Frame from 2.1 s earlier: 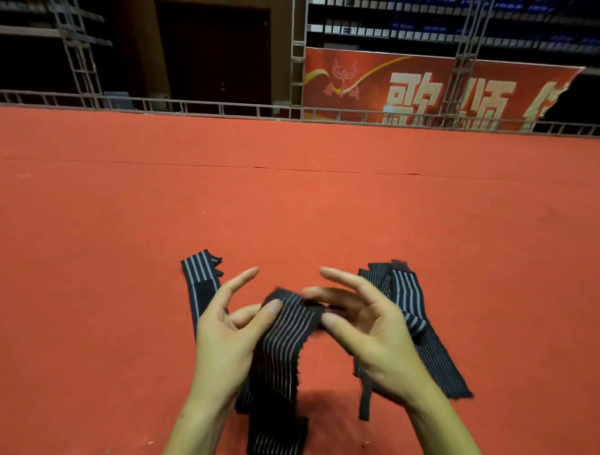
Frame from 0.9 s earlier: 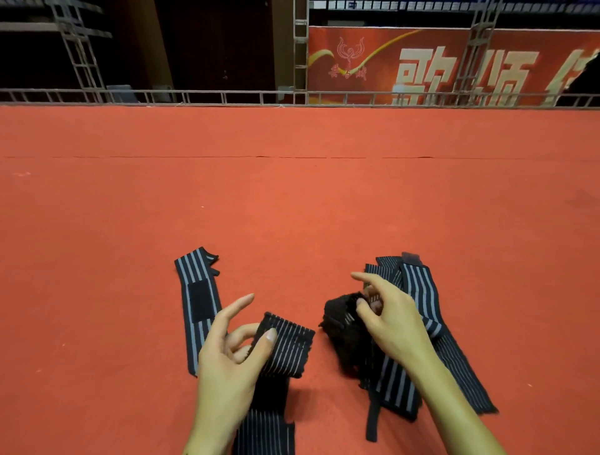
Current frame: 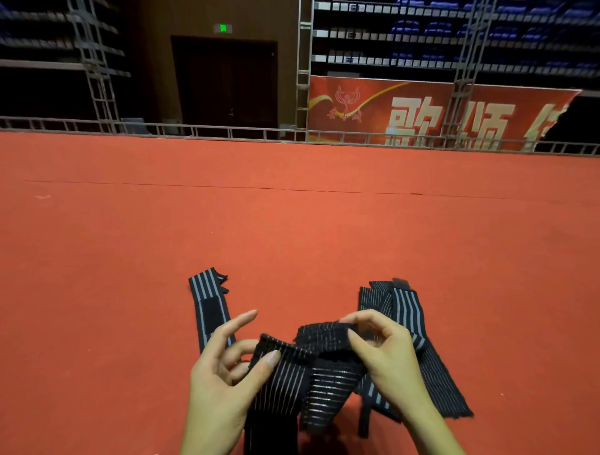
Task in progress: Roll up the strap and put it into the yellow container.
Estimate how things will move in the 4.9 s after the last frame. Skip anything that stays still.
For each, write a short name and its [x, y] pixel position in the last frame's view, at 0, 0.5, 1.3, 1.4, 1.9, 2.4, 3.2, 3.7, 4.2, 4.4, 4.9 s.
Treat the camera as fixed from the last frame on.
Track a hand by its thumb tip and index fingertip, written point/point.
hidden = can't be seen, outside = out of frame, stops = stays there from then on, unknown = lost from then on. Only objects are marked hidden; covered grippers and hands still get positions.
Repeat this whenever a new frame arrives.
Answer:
black pinstriped strap: [277, 389] [277, 429] [266, 412] [273, 406] [291, 378] [287, 399] [282, 411] [295, 389] [295, 389] [297, 390] [307, 392]
black pinstriped strap: [330, 371] [330, 392] [339, 378] [345, 365] [301, 275] [310, 320] [318, 304] [331, 437] [335, 443] [331, 438] [324, 398]
left hand: [279, 360]/[259, 313] [279, 383]/[259, 336] [254, 351]/[242, 315] [260, 346]/[248, 308] [292, 306]/[278, 284] [298, 339]/[281, 295] [272, 351]/[250, 288] [306, 322]/[278, 271] [297, 321]/[284, 292] [296, 321]/[285, 295] [302, 329]/[298, 307]
right hand: [341, 329]/[342, 324] [324, 334]/[328, 333] [366, 310]/[370, 302] [377, 288]/[381, 277] [329, 295]/[326, 275] [323, 313]/[316, 296] [357, 286]/[370, 266] [344, 291]/[359, 251] [348, 303]/[350, 267] [336, 327]/[348, 282] [346, 330]/[348, 297]

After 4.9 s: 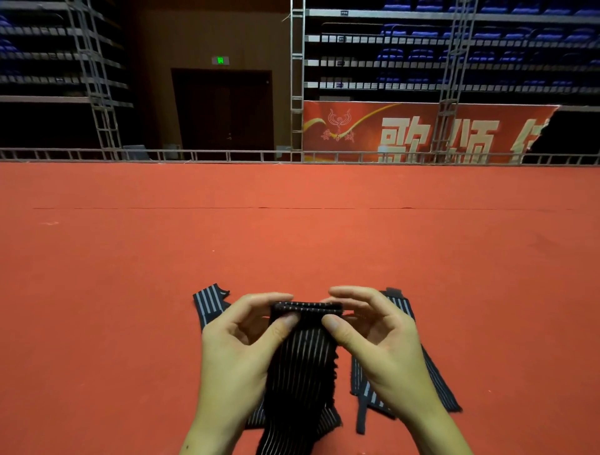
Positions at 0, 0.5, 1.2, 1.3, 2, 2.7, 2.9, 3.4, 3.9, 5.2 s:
black pinstriped strap: [300, 371] [308, 402] outside outside outside outside outside outside outside outside
black pinstriped strap: [314, 375] [315, 402] outside outside outside outside outside outside outside outside
left hand: [295, 320]/[292, 302] [293, 327]/[305, 327] [286, 432]/[302, 430] outside outside outside outside outside outside outside
right hand: [331, 320]/[333, 293] [339, 345]/[334, 336] [354, 430]/[347, 420] outside outside outside outside outside outside outside

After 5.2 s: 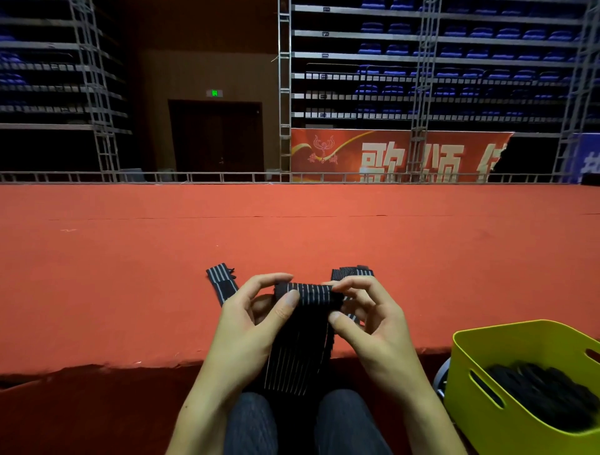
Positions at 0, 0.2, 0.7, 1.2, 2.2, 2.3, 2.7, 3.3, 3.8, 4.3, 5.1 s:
black pinstriped strap: [302, 324] [305, 325] [306, 316] [306, 305] [310, 297] [310, 299] [305, 302] [309, 309] [311, 307] [310, 305] [323, 302]
black pinstriped strap: [302, 324] [305, 325] [306, 316] [306, 305] [310, 297] [310, 299] [305, 302] [309, 309] [311, 307] [310, 305] [323, 302]
left hand: [294, 296]/[293, 280] [292, 307]/[292, 279] [300, 319]/[296, 273] [301, 292]/[308, 285] [298, 307]/[295, 254] [303, 310]/[291, 253] [304, 319]/[297, 296] [300, 307]/[304, 280] [300, 312]/[302, 285] [299, 307]/[299, 281] [311, 304]/[309, 283]
right hand: [331, 316]/[335, 291] [331, 298]/[334, 284] [336, 306]/[339, 287] [326, 309]/[340, 288] [332, 313]/[348, 296] [331, 312]/[348, 294] [327, 316]/[343, 296] [347, 327]/[345, 318] [328, 313]/[335, 281] [329, 327]/[334, 280] [334, 318]/[345, 282]

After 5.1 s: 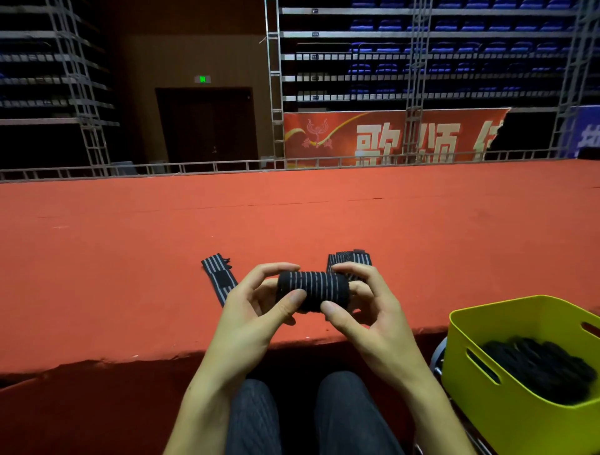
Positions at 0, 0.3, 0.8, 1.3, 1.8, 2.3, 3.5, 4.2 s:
black pinstriped strap: [313, 290] [349, 301] [486, 324] [551, 343] [514, 380] [494, 388] hidden hidden
black pinstriped strap: [313, 290] [349, 301] [486, 324] [551, 343] [514, 380] [494, 388] hidden hidden
left hand: [301, 293]/[299, 271] [337, 299]/[331, 285] [471, 320]/[465, 307] [476, 321]/[478, 307] [473, 318]/[473, 303] [463, 327]/[468, 307] [377, 289]/[373, 269] [267, 286]/[263, 269]
right hand: [325, 306]/[336, 269] [357, 317]/[371, 286] [496, 347]/[510, 319] [561, 359]/[567, 335] [516, 393]/[510, 364] [505, 405]/[487, 376] [416, 290]/[419, 273] [306, 273]/[308, 264]

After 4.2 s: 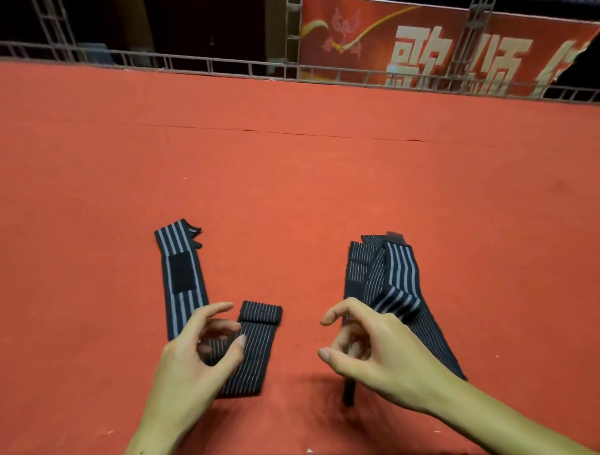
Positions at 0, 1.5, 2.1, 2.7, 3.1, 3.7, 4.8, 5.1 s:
black pinstriped strap: [249, 352] [262, 332] [273, 326] [276, 339] [272, 321] [296, 283] [287, 282] [254, 315]
black pinstriped strap: [357, 274] [357, 274] [357, 274] [357, 274] [357, 274] [355, 295] [360, 282] [325, 299]
left hand: [242, 345]/[235, 312] [253, 266]/[252, 257] [282, 292]/[251, 229] [291, 267]/[271, 214] [279, 271]/[265, 234] [318, 223]/[309, 201] [308, 211]/[293, 186] [278, 222]/[249, 179]
right hand: [323, 355]/[329, 328] [283, 309]/[287, 284] [309, 277]/[304, 277] [316, 277]/[311, 278] [343, 266]/[345, 258] [352, 245]/[357, 230] [339, 216]/[337, 190] [305, 209]/[314, 174]

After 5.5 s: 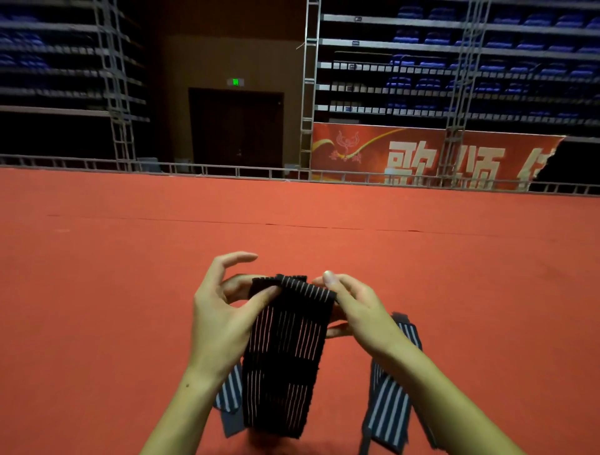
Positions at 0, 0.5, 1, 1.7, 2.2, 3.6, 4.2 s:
black pinstriped strap: [260, 356] [256, 360] [266, 358] [293, 374] [288, 372] [271, 380] [270, 376]
black pinstriped strap: [300, 352] [295, 360] [313, 357] [354, 365] [353, 362] [330, 372] [325, 361]
left hand: [277, 290]/[257, 261] [272, 293]/[257, 265] [277, 295]/[260, 270] [304, 310]/[289, 282] [309, 310]/[288, 286] [296, 327]/[290, 289] [291, 325]/[283, 281]
right hand: [328, 272]/[312, 287] [308, 306]/[311, 285] [323, 301]/[326, 283] [333, 297]/[333, 287] [348, 290]/[352, 280] [328, 305]/[329, 298] [325, 306]/[333, 277]

